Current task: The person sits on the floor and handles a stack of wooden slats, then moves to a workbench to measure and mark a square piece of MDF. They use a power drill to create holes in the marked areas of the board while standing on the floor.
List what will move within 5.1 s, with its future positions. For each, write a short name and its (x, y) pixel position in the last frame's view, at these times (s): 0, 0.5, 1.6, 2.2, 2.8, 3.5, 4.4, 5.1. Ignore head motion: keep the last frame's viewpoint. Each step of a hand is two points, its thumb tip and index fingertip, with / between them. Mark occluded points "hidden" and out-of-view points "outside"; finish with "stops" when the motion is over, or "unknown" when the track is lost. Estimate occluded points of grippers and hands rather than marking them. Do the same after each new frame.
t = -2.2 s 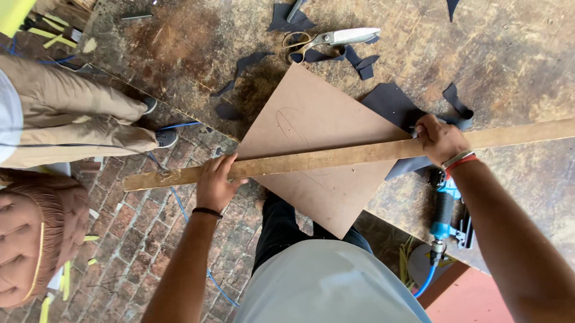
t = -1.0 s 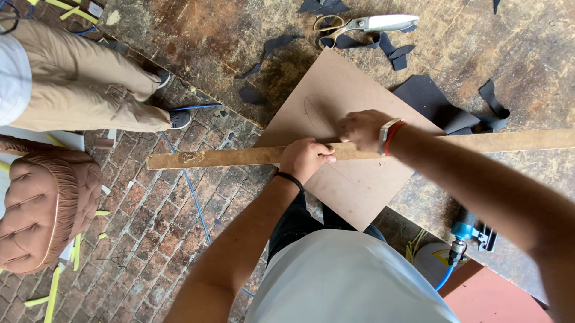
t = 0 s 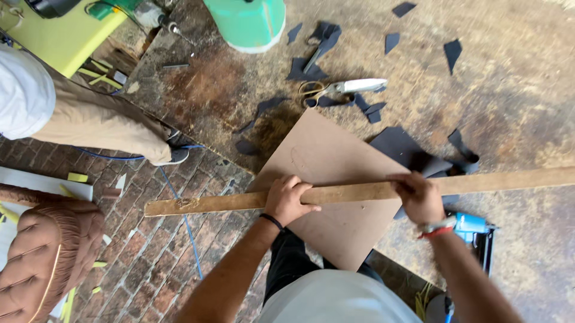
long wooden straightedge: (361, 191) (385, 114) (325, 116) stops
stack of square MDF boards: (331, 184) (331, 184) (331, 210) (336, 207) (268, 276) outside outside outside
left hand: (319, 209)/(310, 184) (360, 128)/(355, 108) (269, 174)/(267, 163) (278, 185)/(282, 186) (223, 218)/(237, 214) outside/(194, 318) (245, 291)/(239, 292) (248, 285)/(245, 286)
right hand: (395, 182)/(392, 175) (423, 212)/(422, 203) (302, 236)/(329, 210) (380, 243)/(370, 243) outside/(273, 322) outside outside outside

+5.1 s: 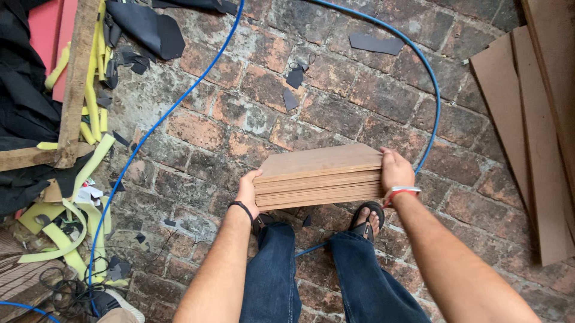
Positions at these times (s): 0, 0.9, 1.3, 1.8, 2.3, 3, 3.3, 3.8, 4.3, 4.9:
stack of square MDF boards: (320, 175) (325, 137) (338, 93) (336, 97) (323, 124) (314, 124) (310, 125) (282, 123) (282, 123) hidden
left hand: (260, 164)/(273, 169) (254, 141)/(263, 129) (271, 106)/(274, 94) (276, 112)/(278, 97) (272, 109)/(275, 111) (271, 135)/(255, 98) (279, 152)/(274, 129) outside outside outside
right hand: (386, 147)/(382, 145) (387, 131)/(381, 110) (379, 125)/(385, 95) (369, 127)/(374, 107) (370, 110)/(365, 112) (341, 130)/(374, 94) (362, 134)/(381, 106) (230, 306)/(236, 252) outside unknown

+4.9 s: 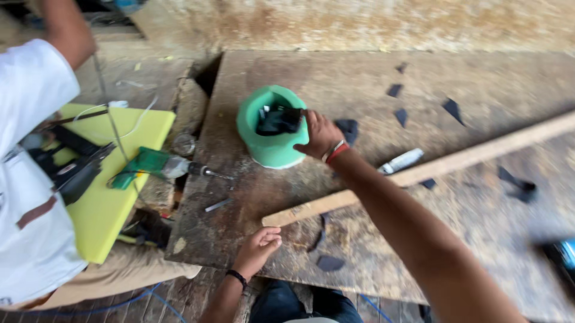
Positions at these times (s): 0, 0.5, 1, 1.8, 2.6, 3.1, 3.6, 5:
black smartphone: (287, 119) (277, 124) (296, 150) (292, 142) (281, 126) (283, 126) (283, 126) hidden
green power drill: (155, 164) (155, 164) (155, 164) (155, 164) (156, 165) (157, 168) (177, 207) outside
left hand: (279, 241)/(279, 232) (268, 179)/(269, 173) (271, 137)/(294, 137) (266, 127)/(289, 128) (200, 183)/(205, 166) (194, 190)/(203, 182) (201, 226)/(199, 223) outside
right hand: (295, 150)/(305, 110) (288, 153)/(296, 117) (312, 155)/(301, 153) (311, 140)/(299, 145) (286, 107)/(300, 120) (331, 187)/(334, 186) (305, 271)/(304, 260) outside

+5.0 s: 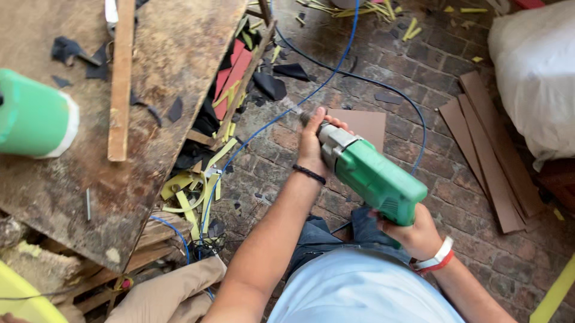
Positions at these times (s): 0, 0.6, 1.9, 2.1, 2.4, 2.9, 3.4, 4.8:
green power drill: (367, 170) (431, 133) (394, 158) (391, 158) (384, 157) (374, 149) (371, 149) (380, 180)
left hand: (319, 104)/(326, 116) (358, 98)/(362, 110) (373, 147)/(373, 153) (375, 149)/(373, 155) (369, 151)/(369, 159) (367, 151)/(367, 154) (362, 151)/(363, 152) (350, 174)/(352, 175)
right hand: (381, 225)/(373, 207) (449, 181)/(436, 163) (413, 182)/(412, 177) (408, 181)/(408, 176) (398, 178)/(399, 172) (387, 170)/(388, 167) (384, 168)/(384, 165) (381, 206)/(382, 206)

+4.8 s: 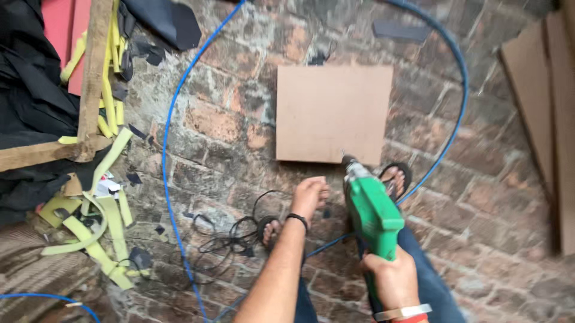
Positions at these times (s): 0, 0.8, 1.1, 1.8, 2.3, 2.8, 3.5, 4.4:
green power drill: (373, 208) (354, 182) (356, 179) (338, 172) (341, 166) (329, 169) (331, 175) (331, 165)
left hand: (323, 182)/(327, 180) (338, 171)/(342, 159) (338, 170)/(342, 160) (343, 169)/(332, 157) (330, 163)/(327, 154) (311, 170)/(312, 162) (311, 175)/(314, 165) (310, 165)/(312, 156)
right hand: (372, 264)/(374, 259) (351, 228)/(357, 225) (354, 224)/(359, 221) (332, 211)/(351, 206) (351, 203)/(360, 193) (343, 207)/(349, 193) (343, 211)/(352, 198) (344, 199)/(352, 194)

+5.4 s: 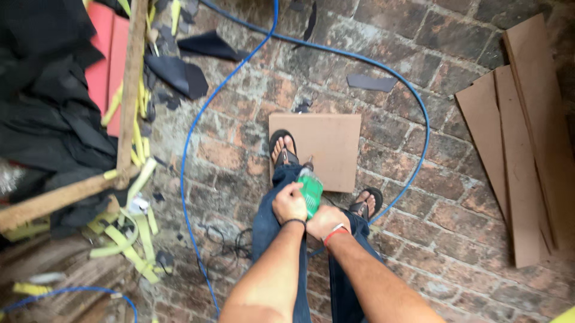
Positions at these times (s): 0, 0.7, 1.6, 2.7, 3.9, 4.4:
green power drill: (309, 192) (317, 197) (321, 199) (316, 194) stops
left hand: (296, 183)/(300, 182) (304, 194)/(308, 187) (309, 197)/(313, 193) (305, 190)/(310, 185) stops
right hand: (309, 218)/(321, 218) (323, 224)/(337, 218) (331, 229)/(342, 220) (323, 223)/(332, 215) stops

